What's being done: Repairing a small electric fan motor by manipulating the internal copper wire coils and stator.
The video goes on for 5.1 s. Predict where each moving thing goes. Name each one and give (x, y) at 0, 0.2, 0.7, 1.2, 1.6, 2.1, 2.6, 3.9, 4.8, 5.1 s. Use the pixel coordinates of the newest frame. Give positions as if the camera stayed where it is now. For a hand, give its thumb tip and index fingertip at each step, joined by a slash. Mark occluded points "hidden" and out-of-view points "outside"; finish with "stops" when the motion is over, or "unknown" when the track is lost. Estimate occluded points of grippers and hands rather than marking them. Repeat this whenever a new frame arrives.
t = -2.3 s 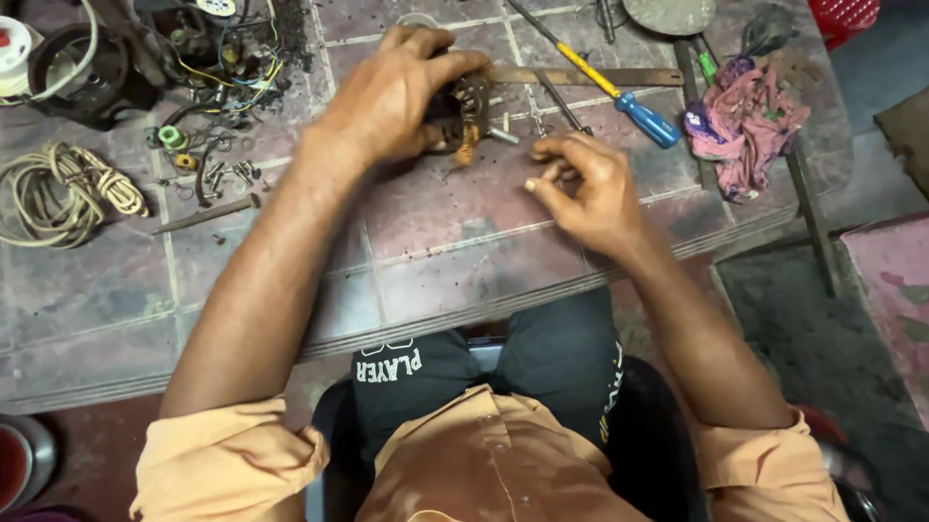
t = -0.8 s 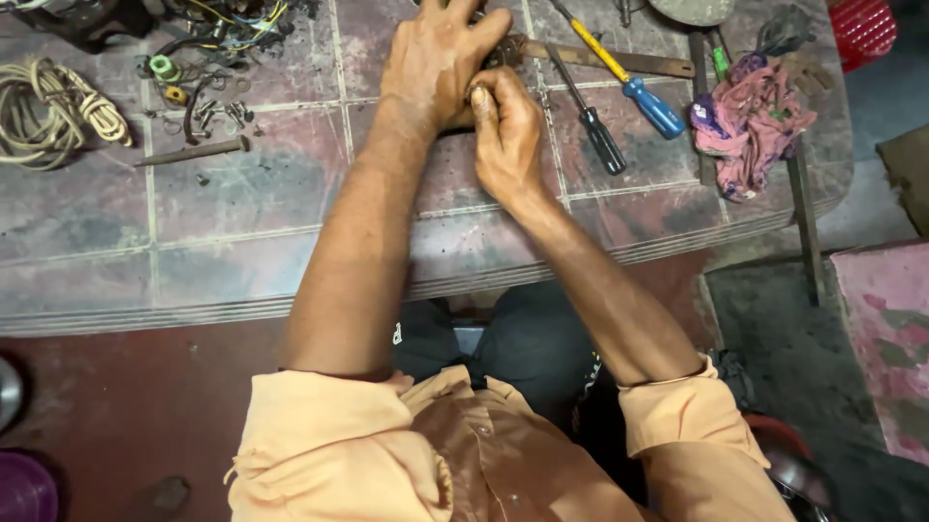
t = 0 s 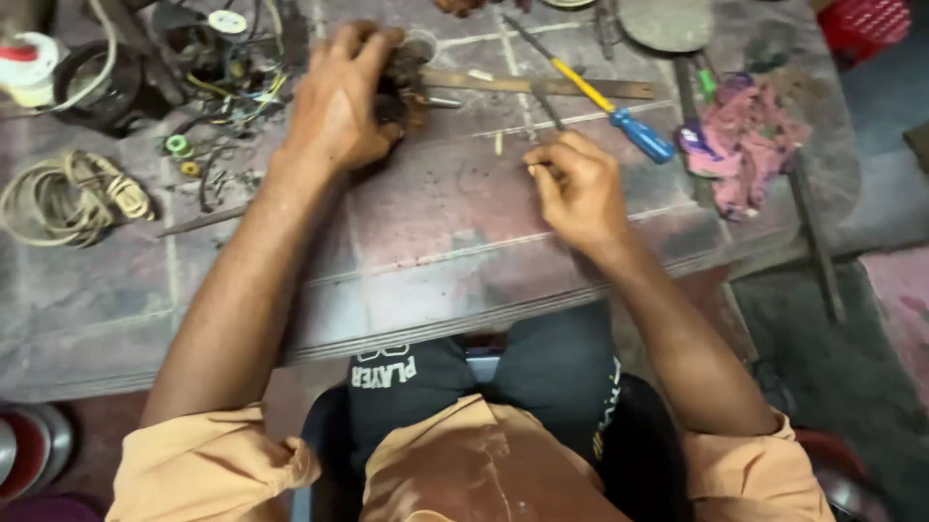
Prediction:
small metal motor with copper windings: (395, 96) (418, 116) (410, 143) (408, 153) (413, 156) (421, 153) (423, 155) (436, 166) (440, 128) (448, 123)
left hand: (396, 121)/(388, 29) (399, 134)/(428, 75) (390, 175)/(412, 147) (419, 139)/(408, 107) (420, 153)/(410, 114) (420, 179)/(426, 106) (435, 175)/(428, 105) (441, 141)/(431, 119) (444, 189)/(409, 131) (435, 175)/(402, 111)
right hand: (537, 167)/(530, 156) (517, 177)/(510, 161) (486, 160)/(501, 59) (478, 161)/(474, 149) (486, 161)/(483, 150) (503, 144)/(498, 137) (505, 142)/(498, 135) (491, 161)/(506, 125) (499, 143)/(502, 158) (503, 144)/(519, 101)

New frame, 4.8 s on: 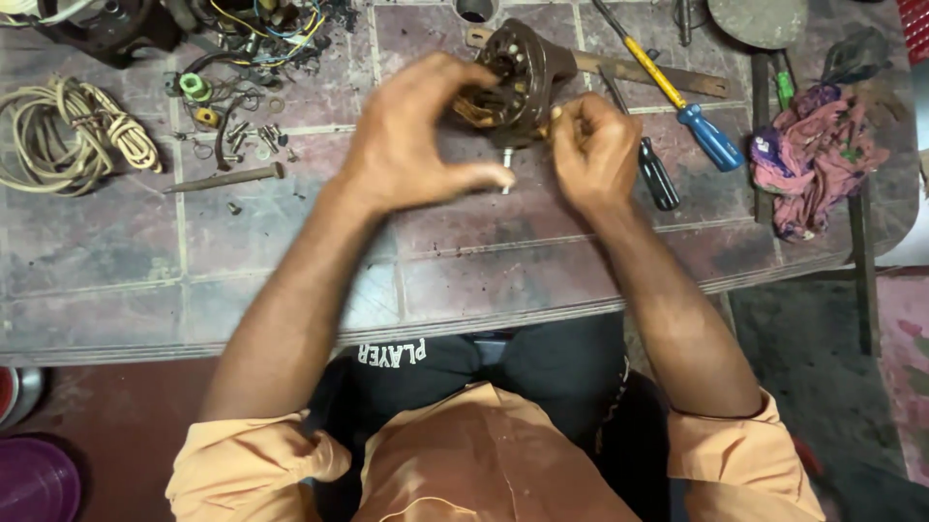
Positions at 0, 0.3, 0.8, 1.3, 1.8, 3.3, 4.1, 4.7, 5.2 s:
small metal motor with copper windings: (517, 84) (521, 77) (521, 77) (521, 77) (533, 118) (527, 144) (521, 139) (499, 145) (512, 126)
black-handled screwdriver: (642, 145) (642, 145) (641, 138) (643, 164) (619, 219) (611, 216) (589, 203) (586, 192) (570, 178)
left hand: (515, 158)/(481, 83) (497, 137)/(474, 57) (498, 146)/(481, 27) (483, 99)/(479, 96) (533, 171)/(516, 166) (540, 164)/(514, 94) (547, 166)/(514, 97) (482, 141)/(485, 94) (558, 161)/(495, 71)
right hand: (566, 105)/(564, 123) (582, 111)/(615, 62) (649, 143)/(674, 112) (661, 189)/(661, 151) (641, 236)/(638, 209) (606, 241)/(608, 202) (591, 224)/(594, 189) (579, 211)/(579, 183) (565, 204)/(562, 173)

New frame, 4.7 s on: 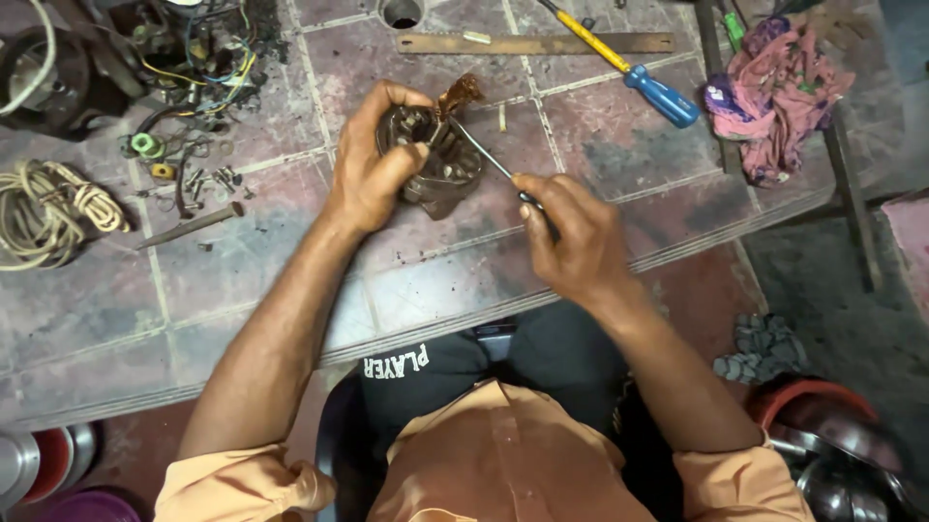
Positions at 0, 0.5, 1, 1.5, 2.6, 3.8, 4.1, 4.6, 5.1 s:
small metal motor with copper windings: (433, 154) (432, 135) (390, 144) (388, 140) (428, 135) (408, 130) (425, 135) (404, 161) (389, 157)
black-handled screwdriver: (515, 187) (500, 175) (472, 168) (457, 154) (483, 122) (469, 118) (491, 137) (495, 193) (462, 214)
left hand: (417, 152)/(415, 104) (492, 159)/(408, 83) (368, 119)/(365, 82) (348, 105)/(364, 86) (479, 176)/(410, 107) (436, 112)/(387, 115) (468, 153)/(412, 130) (402, 177)/(381, 140) (374, 133)/(373, 103)
right hand: (527, 203)/(519, 176) (514, 198)/(503, 168) (485, 190)/(476, 161) (462, 169)/(455, 143) (486, 140)/(482, 106) (482, 125)/(481, 109) (499, 157)/(493, 123) (499, 216)/(502, 180) (470, 245)/(469, 204)

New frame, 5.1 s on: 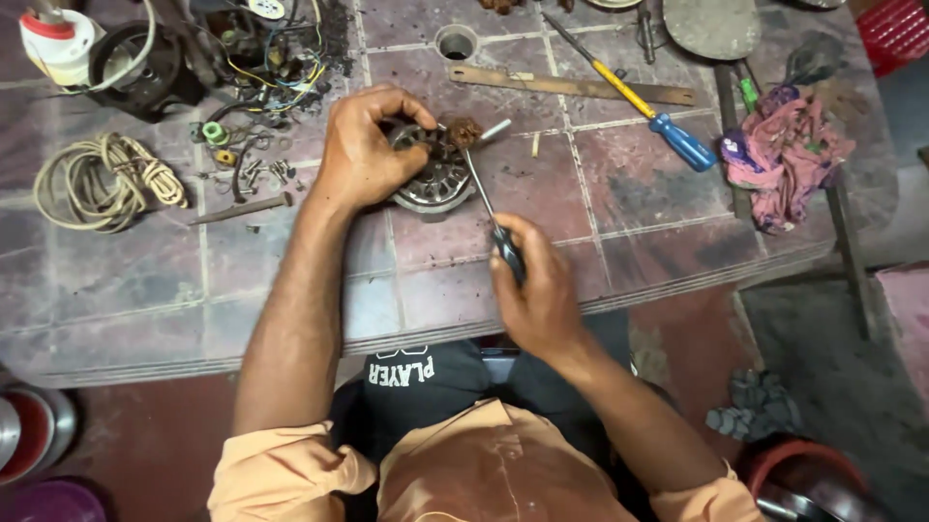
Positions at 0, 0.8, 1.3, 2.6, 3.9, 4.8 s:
black-handled screwdriver: (495, 225) (484, 139) (515, 69) (519, 160) (490, 198) (505, 184)
left hand: (420, 149)/(423, 123) (435, 137)/(444, 94) (424, 142)/(412, 122) (398, 120)/(397, 111) (432, 162)/(427, 139) (408, 109)/(401, 107)
right hand: (498, 255)/(503, 216) (470, 145)/(471, 113) (487, 106)/(493, 92) (478, 148)/(487, 143) (457, 154)/(460, 141) (473, 153)/(484, 150)

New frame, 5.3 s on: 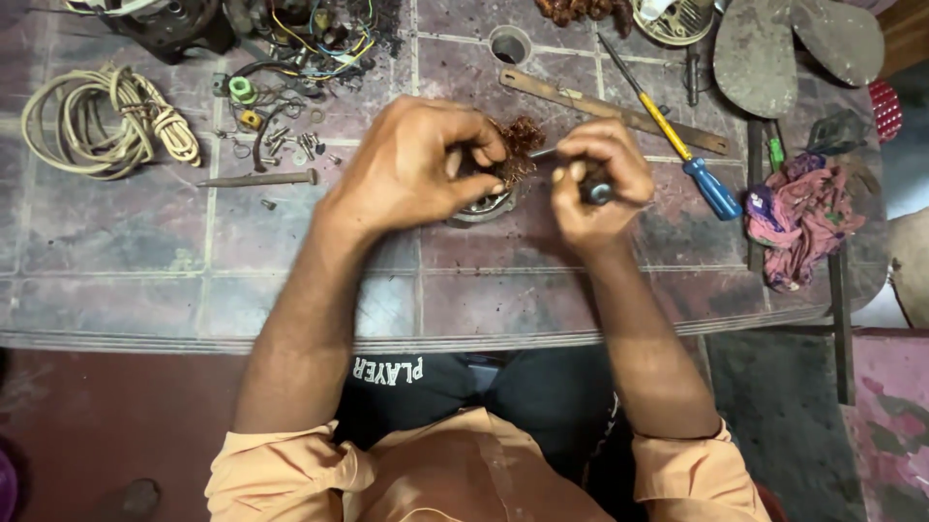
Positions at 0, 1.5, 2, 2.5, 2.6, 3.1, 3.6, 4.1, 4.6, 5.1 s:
small metal motor with copper windings: (479, 180) (479, 180) (479, 180) (479, 180) (479, 180) (479, 180) (479, 180) (479, 180) (479, 180) (486, 147)
black-handled screwdriver: (598, 193) (578, 184) (592, 183) (584, 172) (580, 177) (619, 179) (559, 111) (555, 106) (589, 114) (564, 109)
left hand: (492, 183)/(489, 156) (507, 174)/(500, 164) (448, 155)/(452, 138) (520, 147)/(512, 127) (501, 133)/(497, 124) (463, 85)/(461, 66) (503, 126)/(492, 113) (482, 115)/(475, 112) (494, 102)/(466, 81) (472, 202)/(483, 82)
right hand: (565, 159)/(568, 142) (536, 159)/(546, 158) (557, 156)/(567, 149) (538, 160)/(546, 146) (539, 160)/(548, 153) (577, 151)/(580, 148) (522, 128)/(529, 112) (532, 116)/(532, 117) (542, 115)/(541, 104) (545, 133)/(529, 117)

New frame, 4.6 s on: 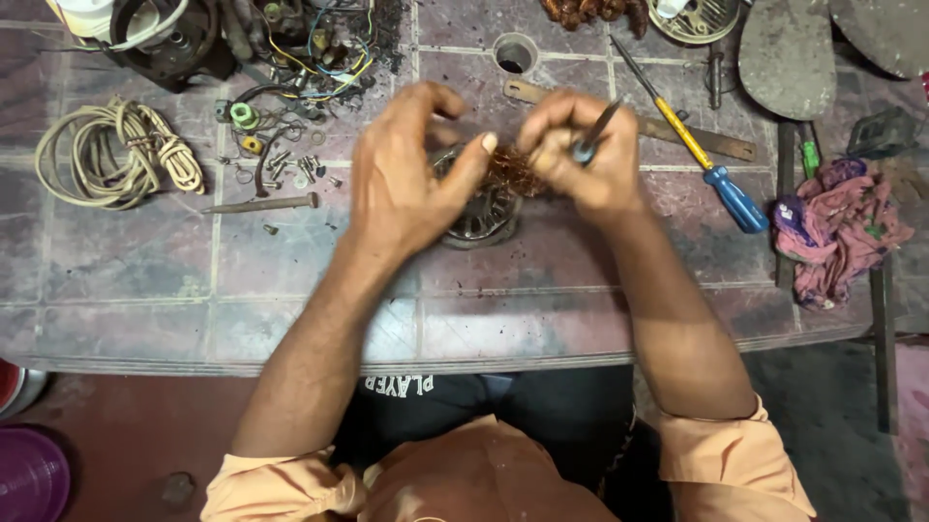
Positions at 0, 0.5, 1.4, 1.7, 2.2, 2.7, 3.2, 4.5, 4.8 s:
small metal motor with copper windings: (476, 197) (480, 178) (476, 172) (455, 191) (478, 186) (472, 162) (481, 166) (463, 155) (453, 153)
black-handled screwdriver: (586, 146) (565, 133) (569, 282) (573, 267) (535, 120) (504, 92) (509, 94) (511, 103) (507, 105)
left hand: (480, 139)/(451, 117) (462, 243)/(467, 119) (486, 171)/(477, 133) (448, 229)/(467, 146) (442, 215)/(470, 203) (440, 206)/(465, 191) (475, 194)/(450, 181) (445, 177)/(424, 169) (416, 194)/(403, 188)
right hand: (535, 148)/(534, 136) (546, 159)/(528, 142) (566, 301)/(568, 259) (545, 285)/(551, 261) (509, 129)/(521, 109) (475, 123)/(485, 90) (478, 126)/(494, 96) (472, 124)/(489, 103) (469, 123)/(489, 107)

